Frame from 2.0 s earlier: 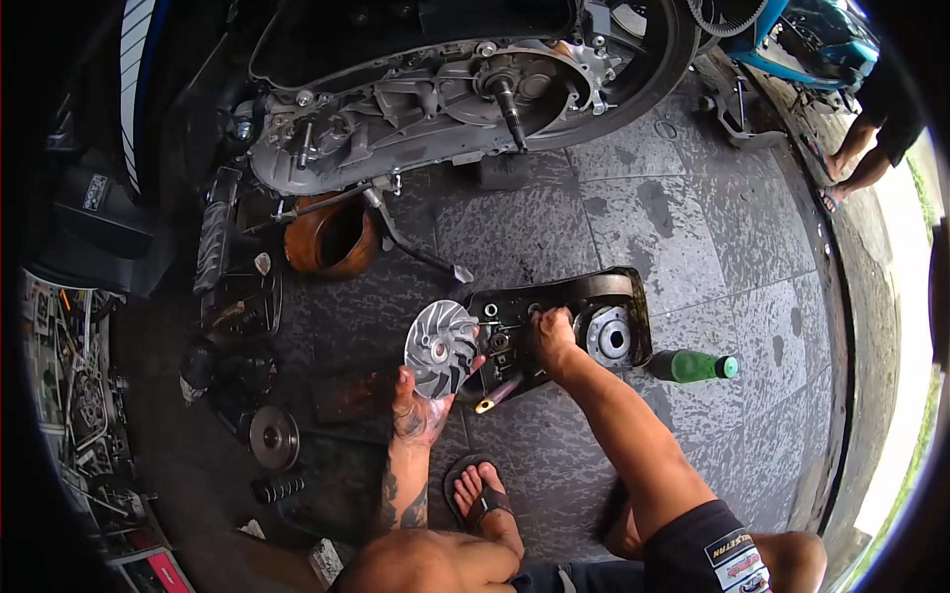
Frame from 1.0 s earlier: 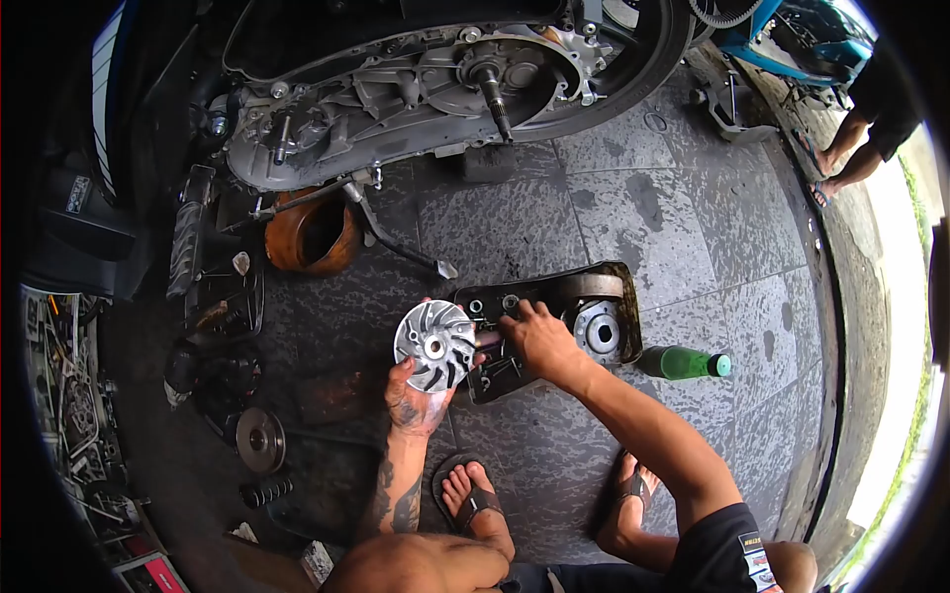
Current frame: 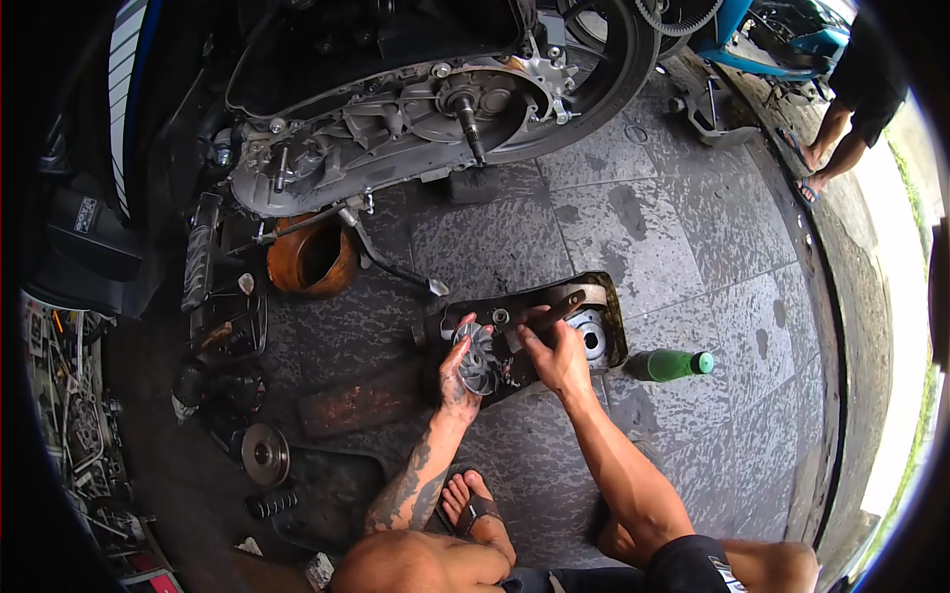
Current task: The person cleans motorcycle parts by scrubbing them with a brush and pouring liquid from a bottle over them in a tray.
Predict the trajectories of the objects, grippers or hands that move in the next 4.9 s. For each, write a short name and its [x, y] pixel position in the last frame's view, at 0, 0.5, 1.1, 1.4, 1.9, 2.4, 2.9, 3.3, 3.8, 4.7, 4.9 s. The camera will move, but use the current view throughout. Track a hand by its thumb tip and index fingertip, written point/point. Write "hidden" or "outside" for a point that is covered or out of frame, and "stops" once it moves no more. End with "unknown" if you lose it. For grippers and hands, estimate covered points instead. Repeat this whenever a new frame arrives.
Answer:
silver finned pulley disc: [475, 360] [484, 358] [481, 358] [487, 365] [486, 364] [480, 350] [479, 349] [479, 348] [478, 348] [470, 341] [473, 339]
brown-handled paintbrush: [545, 319] [537, 331] [520, 326] [532, 309] [540, 311] [541, 326] [539, 336] [548, 328] [539, 315] [545, 334] [536, 340]
right hand: [521, 337]/[519, 320] [513, 338]/[515, 328] [516, 334]/[521, 323] [516, 321]/[519, 310] [526, 325]/[530, 310] [521, 339]/[526, 325] [521, 344]/[525, 332] [524, 338]/[530, 328] [530, 336]/[533, 316] [525, 343]/[524, 330] [522, 350]/[524, 340]

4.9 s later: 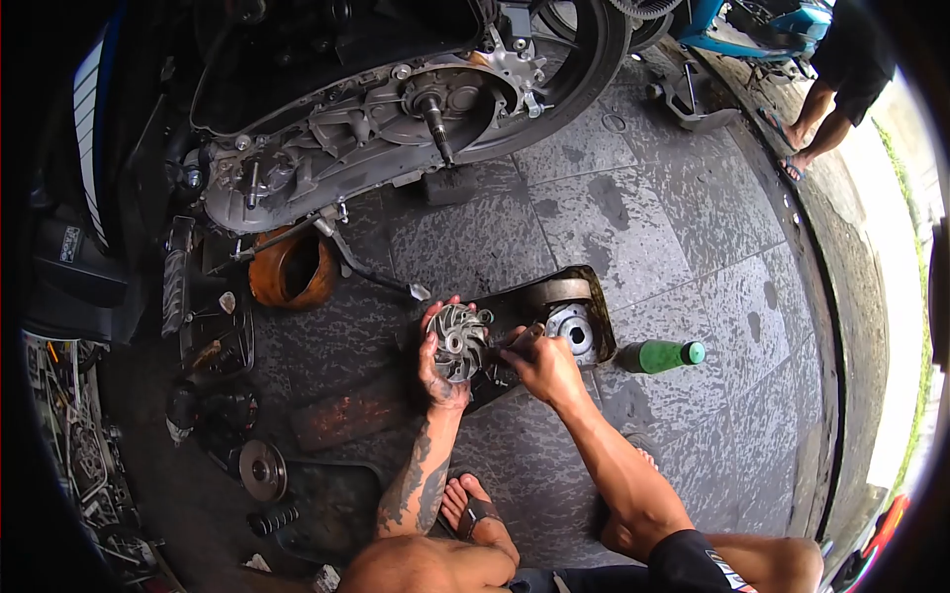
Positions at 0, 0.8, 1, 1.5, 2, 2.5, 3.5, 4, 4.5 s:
silver finned pulley disc: [456, 344] [455, 347] [461, 347] [464, 347] [461, 349] [469, 352] [462, 359] [470, 359] [471, 365]
brown-handled paintbrush: [518, 341] [513, 339] [508, 332] [502, 330] [495, 352] [500, 355] [522, 348] [514, 344] [518, 340]
left hand: [429, 336]/[440, 301] [430, 336]/[444, 301] [430, 333]/[447, 302] [448, 345]/[448, 313] [439, 334]/[443, 308] [447, 331]/[452, 312] [432, 325]/[458, 321] [428, 324]/[471, 325] [431, 328]/[485, 334]

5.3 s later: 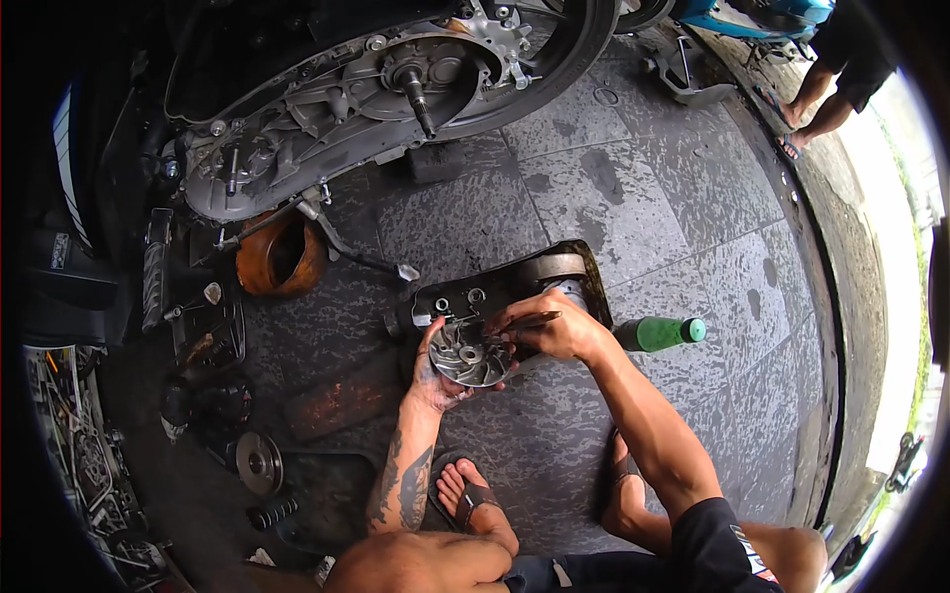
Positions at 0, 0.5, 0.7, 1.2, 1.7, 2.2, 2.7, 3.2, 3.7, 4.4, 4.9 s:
silver finned pulley disc: [469, 353] [466, 355] [464, 346] [464, 336] [465, 333] [472, 338] [478, 339] [475, 337] [470, 342] [477, 336] [482, 334]
brown-handled paintbrush: [521, 323] [519, 319] [497, 321] [507, 303] [512, 307] [493, 319] [532, 303] [507, 330] [494, 339] [513, 330] [508, 344]
left hand: [435, 310]/[494, 315] [432, 312]/[494, 321] [424, 311]/[483, 313] [416, 307]/[460, 287] [431, 309]/[467, 289] [431, 306]/[473, 292] [426, 309]/[470, 293] [426, 306]/[477, 291] [431, 304]/[471, 301] [445, 300]/[485, 293] [434, 300]/[491, 294]
right hand: [513, 339]/[496, 328] [512, 330]/[499, 319] [509, 329]/[505, 317] [492, 312]/[495, 297] [491, 329]/[488, 310] [490, 340]/[486, 318] [499, 323]/[496, 309] [498, 348]/[488, 330] [494, 351]/[481, 334] [498, 349]/[487, 334] [503, 361]/[485, 345]

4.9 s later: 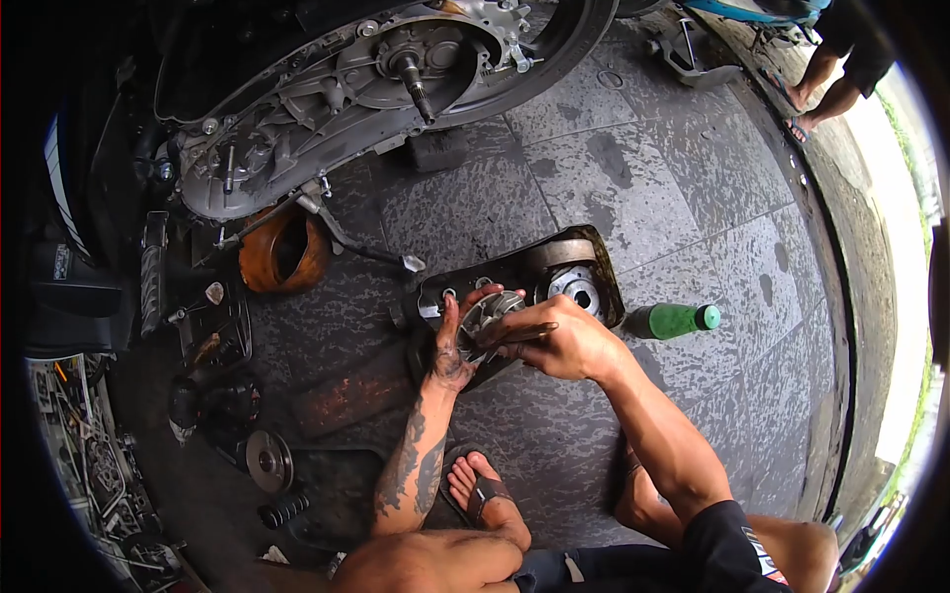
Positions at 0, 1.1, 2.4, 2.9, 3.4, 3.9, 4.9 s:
silver finned pulley disc: [490, 325] [493, 324] [480, 326] [475, 326] [450, 309] [447, 313] [465, 325]
brown-handled paintbrush: [517, 335] [504, 353] [512, 362] [514, 319] [544, 321] [524, 314] [533, 309]
left hand: [440, 291]/[499, 283] [460, 296]/[497, 284] [479, 292]/[499, 283] [469, 287]/[491, 281] [498, 490]/[511, 462] [516, 546]/[521, 518] [426, 299]/[461, 276]
right hand: [512, 353]/[493, 337] [512, 361]/[491, 347] [525, 361]/[496, 358] [519, 335]/[501, 322] [519, 318]/[521, 310] [501, 317]/[506, 309] [510, 323]/[508, 313]

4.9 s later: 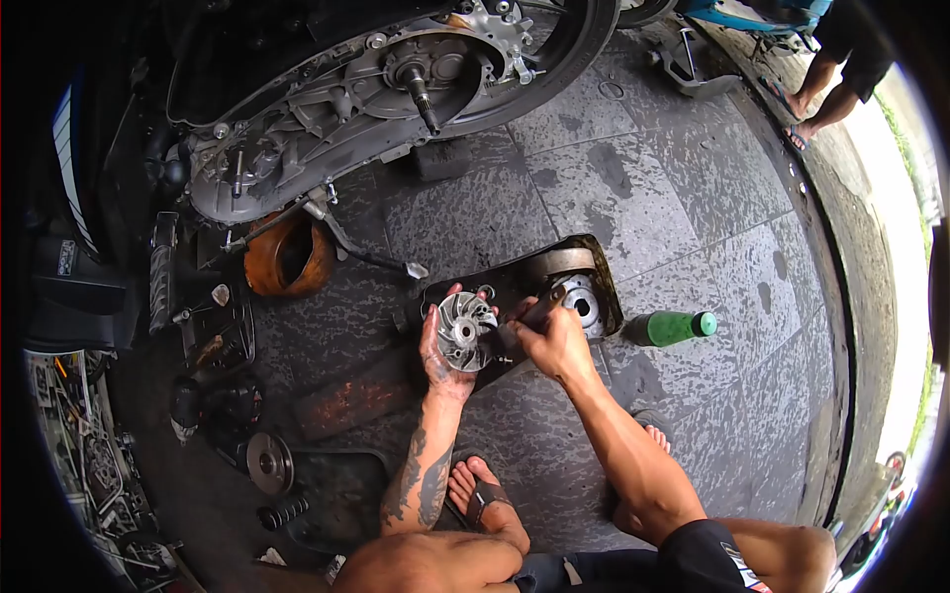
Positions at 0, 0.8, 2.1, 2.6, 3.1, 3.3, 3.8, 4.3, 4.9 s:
brown-handled paintbrush: [533, 316] [512, 328] [527, 302] [517, 330] [552, 299] [563, 296] [519, 333] [511, 321] [504, 333]
left hand: [429, 305]/[463, 283] [426, 300]/[476, 295] [440, 297]/[482, 300] [434, 299]/[464, 293] [511, 558]/[513, 540] [517, 589]/[515, 585] [422, 310]/[465, 286] [418, 309]/[469, 289] [411, 306]/[474, 288]
right hand: [511, 329]/[508, 319] [499, 334]/[495, 326] [517, 321]/[514, 310] [515, 340]/[514, 330] [525, 303]/[522, 291] [532, 301]/[531, 290] [498, 335]/[496, 326] [495, 327]/[493, 315] [485, 346]/[481, 332]

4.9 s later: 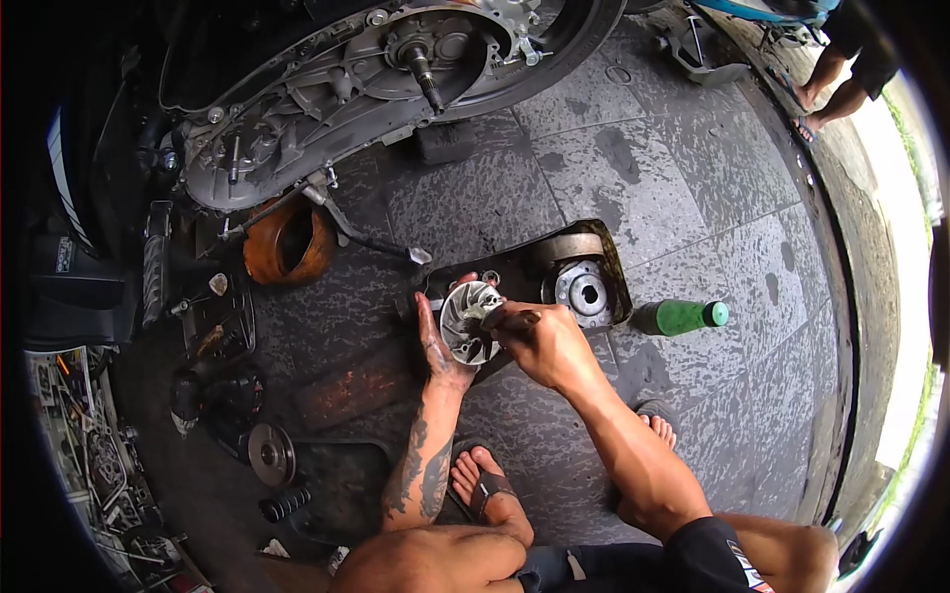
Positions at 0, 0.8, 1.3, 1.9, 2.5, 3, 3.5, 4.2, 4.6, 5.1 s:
silver finned pulley disc: [472, 323] [472, 322] [477, 317] [459, 319] [449, 312] [488, 316] [478, 324] [488, 323] [493, 318] [494, 315]
brown-handled paintbrush: [511, 320] [526, 307] [554, 305] hidden hidden hidden hidden hidden hidden hidden
green plastic bottle: [678, 316] [678, 316] [678, 316] [678, 316] [642, 261] [562, 316] [541, 280] [611, 259] [615, 249] [599, 268]
left hand: [414, 292]/[479, 274] [426, 294]/[473, 273] [432, 303]/[453, 280] [400, 312]/[441, 271] [396, 295]/[439, 260] [442, 288]/[480, 263] [432, 296]/[475, 273] [443, 292]/[492, 275] [448, 287]/[497, 267] [448, 283]/[504, 274]
right hand: [491, 334]/[487, 320] [516, 309]/[512, 299] [561, 317]/[552, 291] [637, 336]/[682, 327] [629, 308]/[647, 251] [610, 337]/[594, 267] [523, 312]/[552, 245] [568, 279]/[602, 232] [567, 270]/[603, 216] [539, 308]/[575, 224]

